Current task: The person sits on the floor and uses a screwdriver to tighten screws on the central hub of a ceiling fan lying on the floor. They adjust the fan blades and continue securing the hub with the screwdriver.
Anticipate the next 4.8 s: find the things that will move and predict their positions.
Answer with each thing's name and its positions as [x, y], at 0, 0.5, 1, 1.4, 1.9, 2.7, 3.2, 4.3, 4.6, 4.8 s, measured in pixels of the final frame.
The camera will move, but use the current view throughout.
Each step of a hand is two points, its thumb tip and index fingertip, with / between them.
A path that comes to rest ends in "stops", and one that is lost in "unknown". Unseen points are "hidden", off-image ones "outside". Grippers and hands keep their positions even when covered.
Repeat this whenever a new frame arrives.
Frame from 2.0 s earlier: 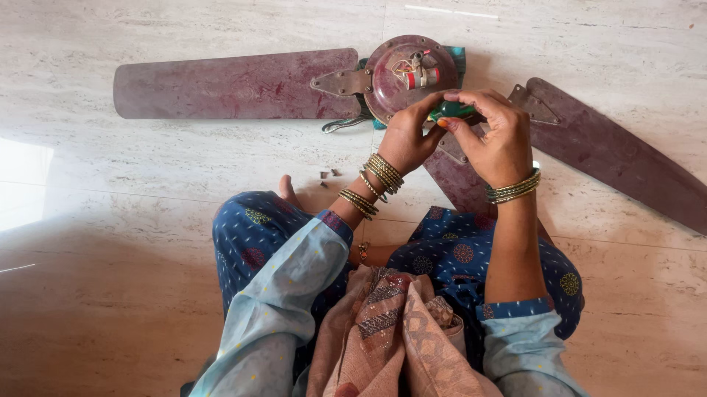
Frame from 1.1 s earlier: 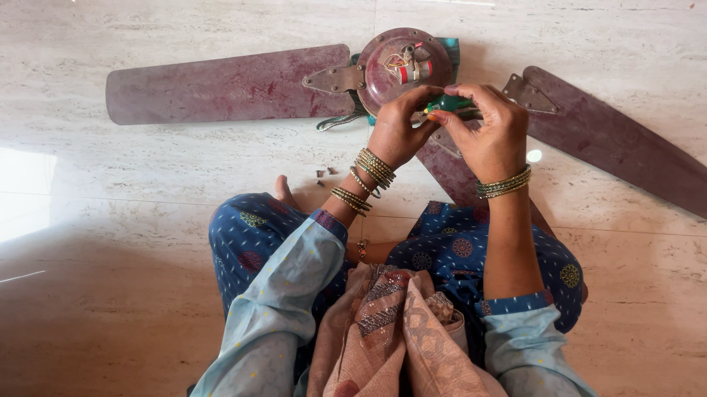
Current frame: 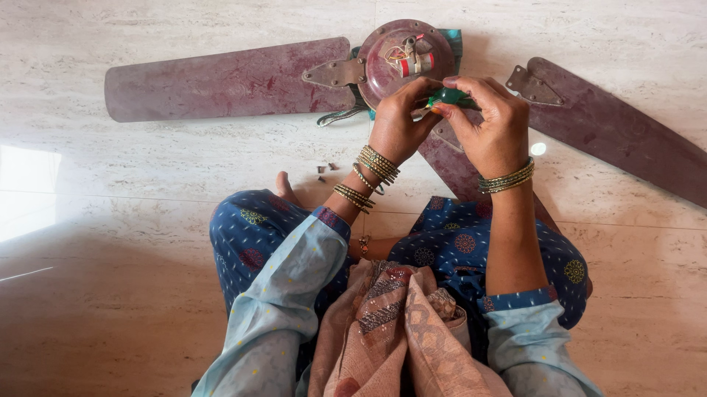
right hand: [436, 105]/[449, 82] [439, 102]/[453, 82] [442, 100]/[454, 80] [445, 102]/[456, 84] [444, 103]/[455, 85] [443, 102]/[455, 87] [444, 105]/[456, 89] [447, 107]/[454, 90] [448, 108]/[454, 94] [435, 107]/[463, 89]

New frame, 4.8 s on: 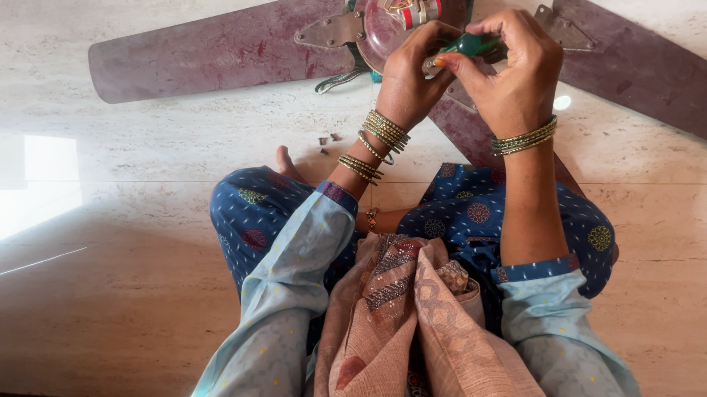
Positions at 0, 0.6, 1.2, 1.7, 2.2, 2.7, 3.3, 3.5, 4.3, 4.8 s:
green-handled screwdriver: [453, 50] [450, 49] [445, 51] [445, 51] [452, 51] [450, 50] [450, 49] [447, 48] [438, 53] [440, 54]
right hand: [441, 53]/[475, 26] [452, 47]/[466, 29] [459, 56]/[460, 31] [458, 51]/[456, 26] [459, 51]/[465, 32] [452, 52]/[466, 27] [458, 53]/[469, 26] [442, 52]/[462, 28] [441, 53]/[450, 31] [443, 60]/[450, 39]

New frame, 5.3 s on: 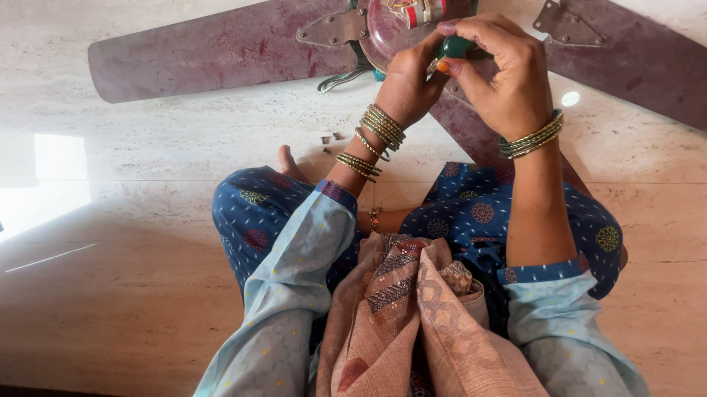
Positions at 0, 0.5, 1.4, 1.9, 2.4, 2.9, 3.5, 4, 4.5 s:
green-handled screwdriver: [447, 52] [453, 41] [459, 40] [456, 47] [455, 34] [377, 99] [363, 129] [369, 137] [379, 144]
left hand: [449, 67]/[450, 24] [454, 64]/[455, 23] [458, 59]/[458, 20] [458, 63]/[455, 24] [461, 51]/[454, 13] [386, 105]/[376, 102] [388, 110]/[387, 107] [416, 139]/[400, 103] [444, 160]/[431, 128]
right hand: [449, 62]/[451, 36] [442, 46]/[458, 23] [443, 45]/[466, 16] [460, 51]/[467, 23] [455, 56]/[480, 19] [446, 77]/[456, 59] [438, 122]/[478, 43] [442, 121]/[489, 50] [441, 117]/[470, 66]

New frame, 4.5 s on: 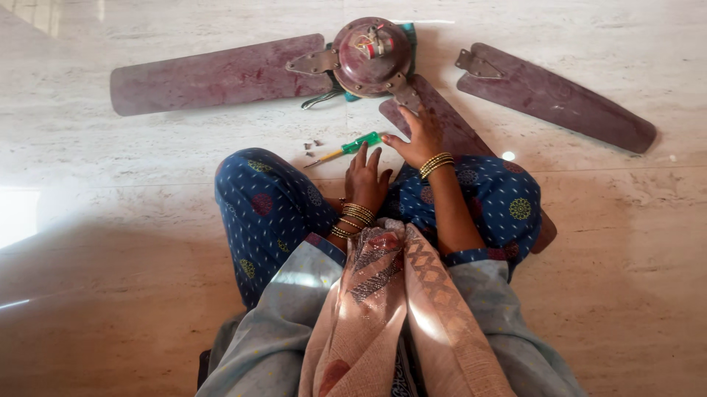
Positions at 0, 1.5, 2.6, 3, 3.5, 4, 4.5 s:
maroon fan blade: [556, 97] [556, 97] [556, 97] [556, 97] [532, 122] [537, 111] [551, 29]
left hand: [389, 173]/[378, 148] [372, 184]/[368, 173] [378, 174]/[373, 168] [396, 144]/[393, 137] [443, 99]/[430, 90] [449, 85]/[449, 87] [432, 99]/[436, 96]
right hand: [384, 140]/[401, 108] [473, 106]/[469, 109] [436, 96]/[448, 73] [487, 81]/[487, 88] [494, 114]/[487, 114] [510, 120]/[520, 144] [490, 100]/[505, 97]

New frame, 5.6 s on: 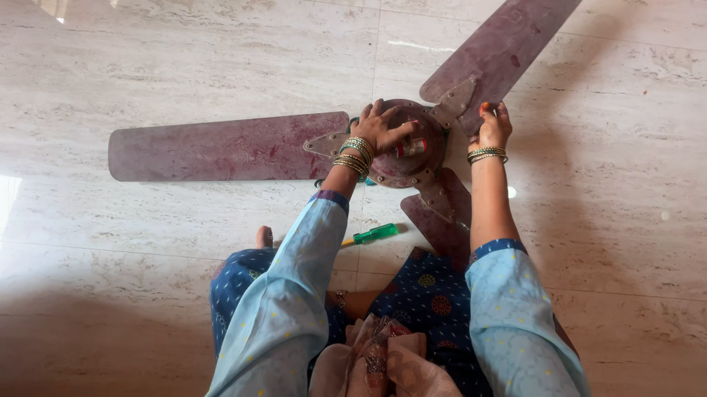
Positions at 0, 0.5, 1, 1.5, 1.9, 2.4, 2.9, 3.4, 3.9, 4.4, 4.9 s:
maroon fan blade: [506, 46] [457, 29] [428, 37] [407, 55] [389, 94] [389, 94] [389, 94] [389, 94] [429, 40] [435, 41] [435, 46]
small metal screw: hidden hidden hidden hidden hidden hidden [404, 118] [433, 93] stops
left hand: [415, 129]/[398, 108] [411, 136]/[395, 98] [412, 125]/[411, 110] [411, 126]/[415, 123] [403, 120]/[386, 98] [336, 126]/[334, 127] [351, 123]/[344, 122] [397, 87]/[396, 80] [397, 80]/[398, 84] [395, 79]/[400, 84] [398, 86]/[400, 93]
right hand: [483, 109]/[488, 103] [459, 87]/[467, 74] [448, 79]/[453, 71] [441, 89]/[455, 79] [446, 123]/[451, 114] [340, 205]/[335, 201] [414, 119]/[413, 113] [439, 101]/[434, 94] stops

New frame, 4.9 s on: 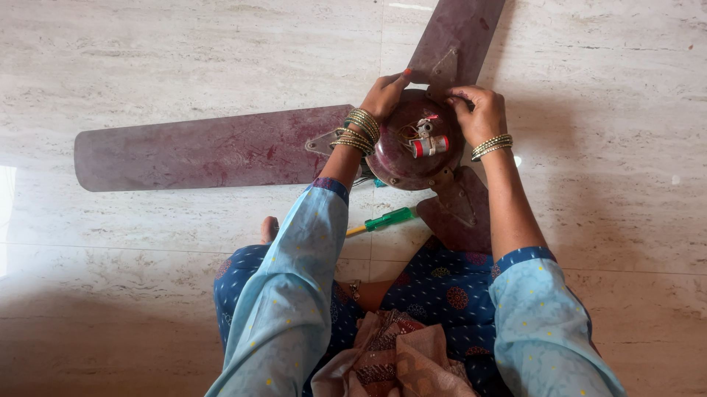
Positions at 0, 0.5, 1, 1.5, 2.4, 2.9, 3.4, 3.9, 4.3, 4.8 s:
left hand: [406, 74]/[408, 79] [412, 76]/[412, 75] [414, 80]/[410, 77] [413, 79]/[408, 73] [414, 117]/[396, 96] [423, 145]/[414, 111] [425, 147]/[412, 114] [428, 146]/[412, 114] [392, 136]/[366, 112] [400, 203]/[393, 190]
right hand: [453, 99]/[450, 91] [452, 101]/[448, 92] [442, 102]/[450, 97] [448, 99]/[445, 92] [435, 106]/[445, 101] [437, 101]/[442, 97] [433, 103]/[441, 102] [435, 102]/[446, 101] [451, 104]/[457, 91] [451, 168]/[449, 159]

